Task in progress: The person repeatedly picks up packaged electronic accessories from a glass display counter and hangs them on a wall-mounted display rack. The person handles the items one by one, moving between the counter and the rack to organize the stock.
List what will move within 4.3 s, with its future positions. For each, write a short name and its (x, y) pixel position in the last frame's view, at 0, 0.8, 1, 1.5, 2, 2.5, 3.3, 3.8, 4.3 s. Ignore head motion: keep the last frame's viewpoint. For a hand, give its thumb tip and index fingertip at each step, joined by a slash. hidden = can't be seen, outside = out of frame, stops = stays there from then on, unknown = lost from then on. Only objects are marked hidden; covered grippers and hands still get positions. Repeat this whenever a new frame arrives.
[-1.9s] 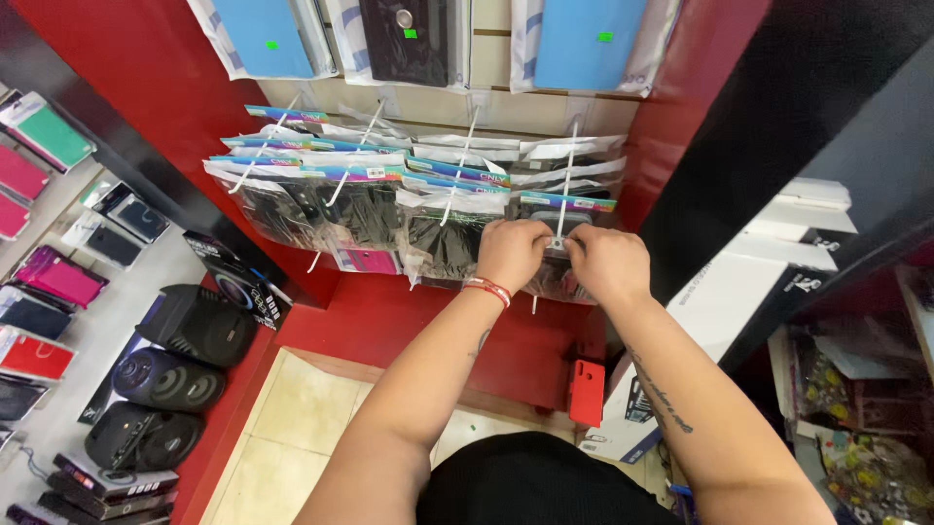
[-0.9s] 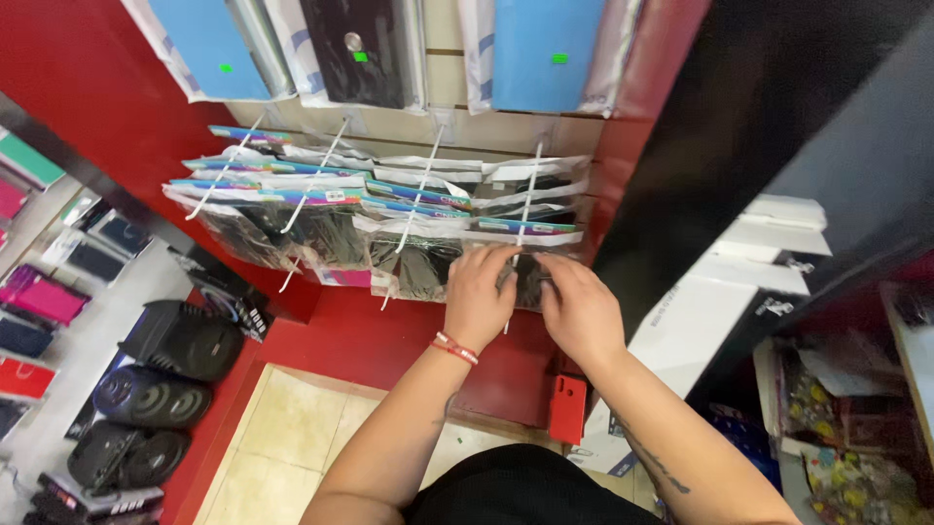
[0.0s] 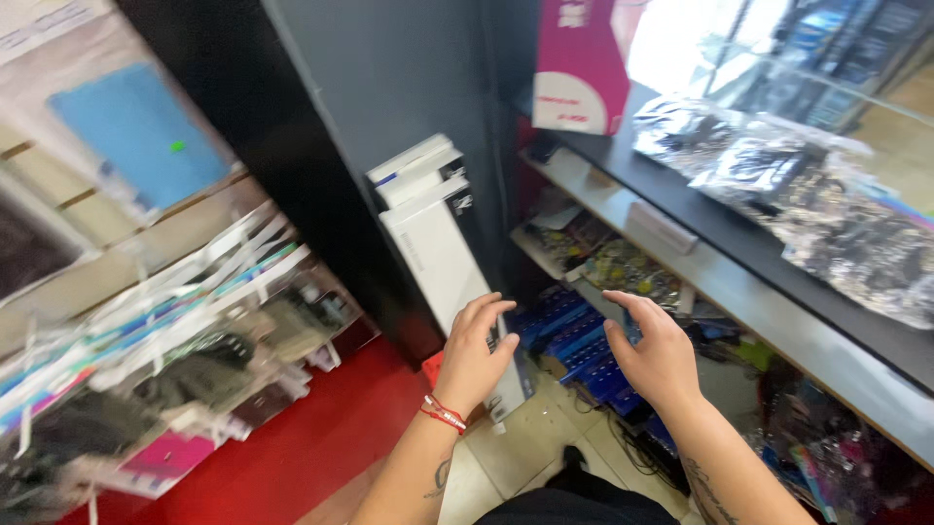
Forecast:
black studded armband in clear bag: (683, 134) (683, 134) (681, 127) (698, 117) (676, 157) (670, 192) (575, 259) (491, 356) (335, 472)
left hand: (514, 336)/(513, 303) (675, 233)/(682, 217) (657, 227)/(661, 220) (646, 179)/(649, 180) (633, 184)/(626, 175) (629, 202)/(628, 166) (532, 291)/(518, 264) (433, 352)/(420, 344) (240, 478)/(229, 470)
right hand: (611, 323)/(604, 293) (664, 196)/(667, 163) (662, 176)/(667, 151) (689, 137)/(690, 141) (727, 185)/(714, 192) (724, 172)/(736, 152) (584, 215)/(590, 208) (480, 303)/(482, 293) (359, 453)/(361, 435)

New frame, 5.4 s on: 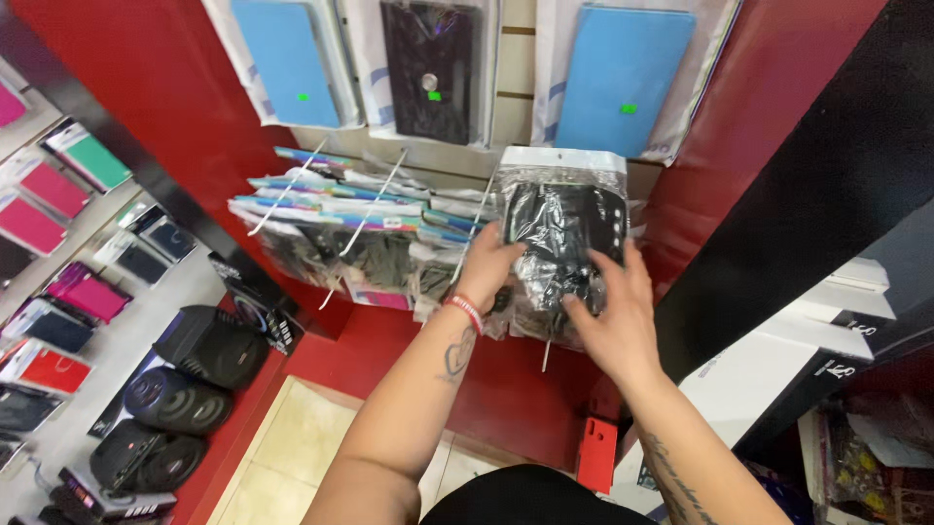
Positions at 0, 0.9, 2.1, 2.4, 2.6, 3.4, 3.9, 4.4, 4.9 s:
black studded armband in clear bag: (563, 236) (595, 225) stops
left hand: (525, 249)/(513, 232) (569, 255)/(571, 244) (770, 519)/(809, 521) outside outside outside outside outside outside
right hand: (570, 302)/(588, 257) (551, 294)/(568, 258) outside outside outside outside outside outside outside

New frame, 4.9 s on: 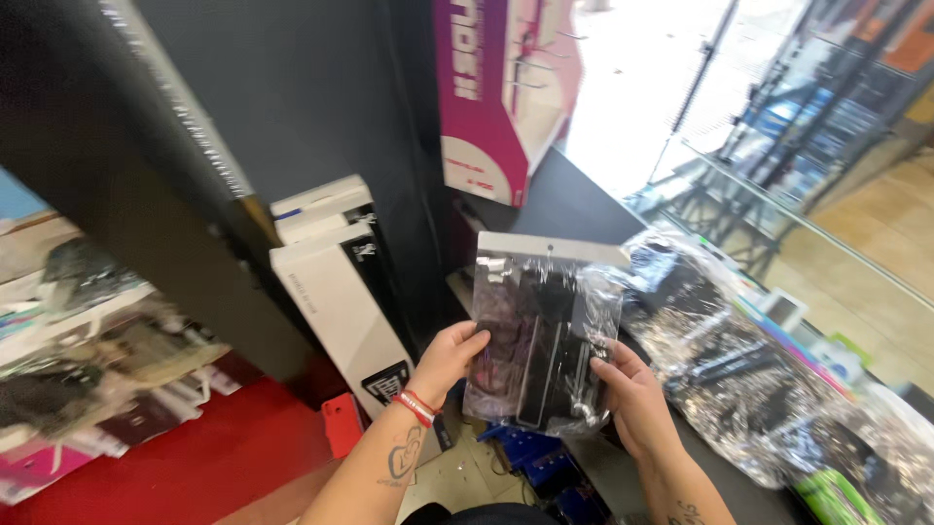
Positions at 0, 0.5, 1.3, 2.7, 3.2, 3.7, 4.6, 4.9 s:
black gray-striped armband in clear bag: (544, 335) (421, 392) outside outside outside outside outside hidden
left hand: (490, 334)/(481, 346) (344, 393)/(356, 394) outside outside outside outside (302, 494)/(306, 495) (421, 500)/(424, 505)
right hand: (593, 359)/(584, 339) (459, 375)/(452, 365) outside/(98, 523) outside outside outside outside/(353, 511) outside/(470, 519)

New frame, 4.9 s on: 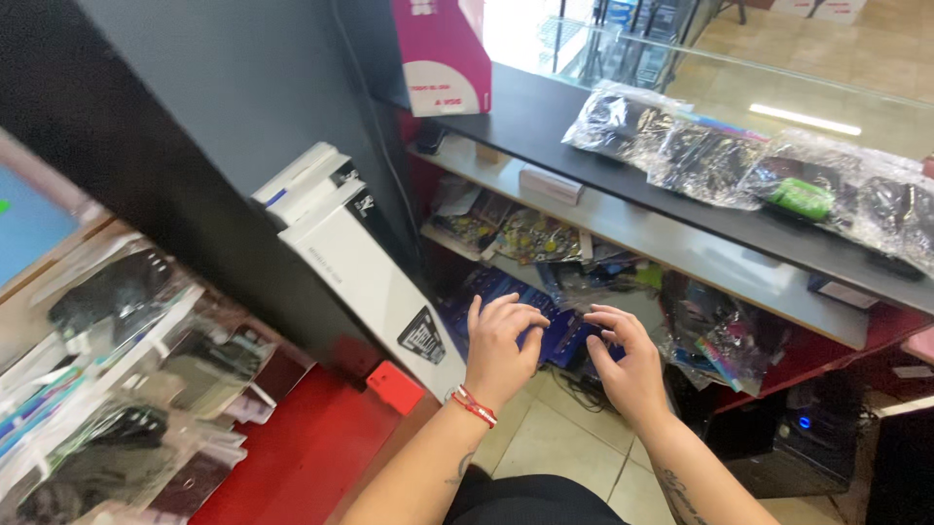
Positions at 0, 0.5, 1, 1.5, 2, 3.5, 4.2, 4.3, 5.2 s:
black armband in clear bag with white header: (625, 125) (625, 125) (625, 125) (623, 121) (614, 133) (617, 170) (565, 239) (550, 251) outside
left hand: (539, 330)/(545, 328) (587, 237)/(594, 231) (595, 180)/(602, 167) (594, 148)/(577, 129) (583, 146)/(569, 129) (581, 144)/(581, 119) (531, 223)/(523, 221) (514, 240)/(509, 238) outside
right hand: (590, 337)/(585, 317) (615, 230)/(613, 207) (609, 172)/(620, 130) (640, 151)/(618, 139) (654, 155)/(625, 142) (650, 137)/(654, 137) (563, 212)/(559, 207) (543, 227)/(540, 222) outside

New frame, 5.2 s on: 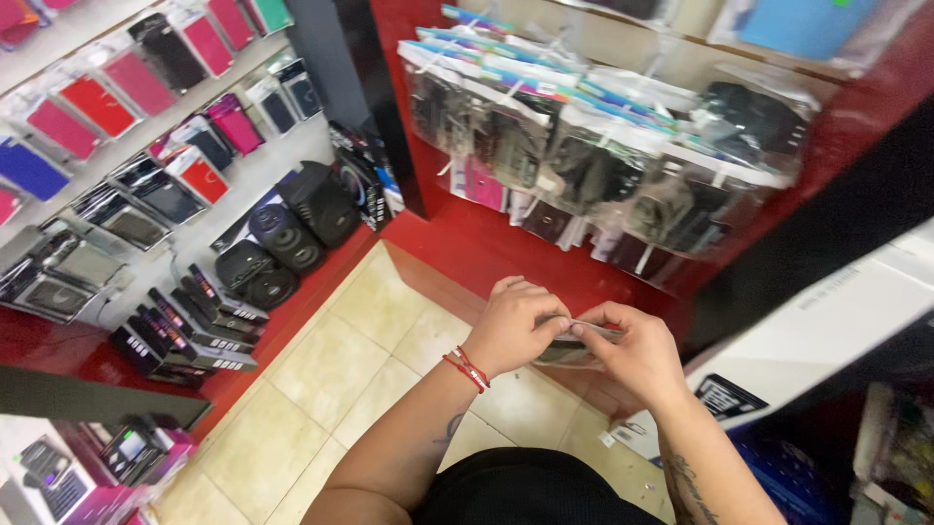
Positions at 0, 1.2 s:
black armband in clear bag with white header: (572, 347) (433, 125)
left hand: (566, 323)/(567, 321) (414, 103)/(417, 102)
right hand: (580, 334)/(576, 323) (433, 97)/(437, 101)

